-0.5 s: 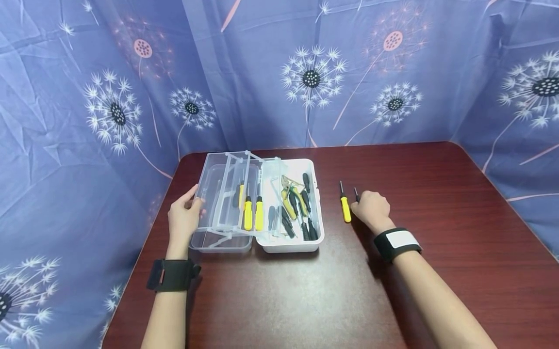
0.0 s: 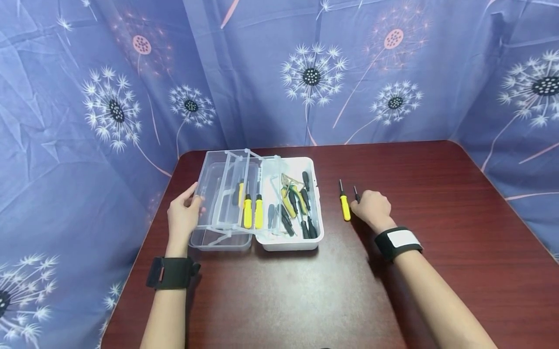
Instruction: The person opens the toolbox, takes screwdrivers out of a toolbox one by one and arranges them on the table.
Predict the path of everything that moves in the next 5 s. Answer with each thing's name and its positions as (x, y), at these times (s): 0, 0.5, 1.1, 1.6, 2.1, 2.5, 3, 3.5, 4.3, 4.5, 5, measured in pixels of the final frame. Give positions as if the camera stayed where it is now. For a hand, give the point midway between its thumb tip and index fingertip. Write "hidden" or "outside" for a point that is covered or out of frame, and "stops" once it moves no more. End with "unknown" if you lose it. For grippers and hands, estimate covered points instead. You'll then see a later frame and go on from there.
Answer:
right hand: (363, 207) (364, 207) (362, 196) (336, 183) (312, 178) (294, 178) (277, 181) (269, 193) (262, 204) stops

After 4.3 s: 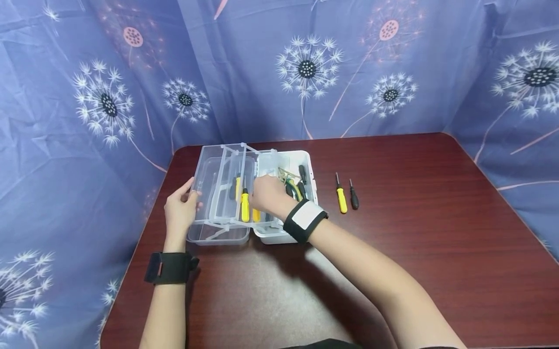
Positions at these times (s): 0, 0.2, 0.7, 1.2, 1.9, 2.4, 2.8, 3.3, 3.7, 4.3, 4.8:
yellow-handled screwdriver: (256, 207) (256, 207) (258, 203) (258, 201) (263, 190) (266, 192) (266, 195) (270, 196) (286, 190) (311, 184) (330, 181)
right hand: (259, 198) (259, 198) (258, 199) (258, 197) (264, 187) (268, 191) (269, 194) (274, 196) (290, 191) (316, 185) (334, 185)

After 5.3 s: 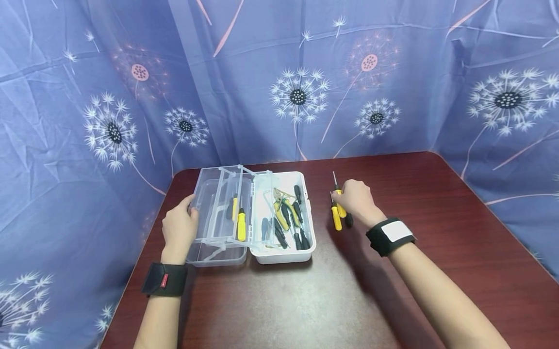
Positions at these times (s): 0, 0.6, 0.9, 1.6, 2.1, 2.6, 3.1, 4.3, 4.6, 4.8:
yellow-handled screwdriver: (339, 195) (360, 191) (367, 190) (368, 203) (363, 210) stops
right hand: (344, 199) (366, 196) (374, 196) (372, 207) (368, 214) (368, 214) (368, 204) (328, 181) (313, 181) (303, 183)

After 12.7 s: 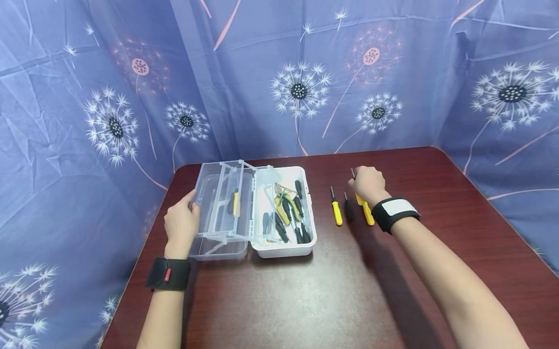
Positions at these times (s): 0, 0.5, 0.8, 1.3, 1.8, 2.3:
yellow-handled screwdriver: (357, 189) (369, 191) (377, 194) (380, 200) (378, 203) (377, 205)
right hand: (357, 183) (369, 184) (376, 187) (380, 193) (378, 199) (377, 199)

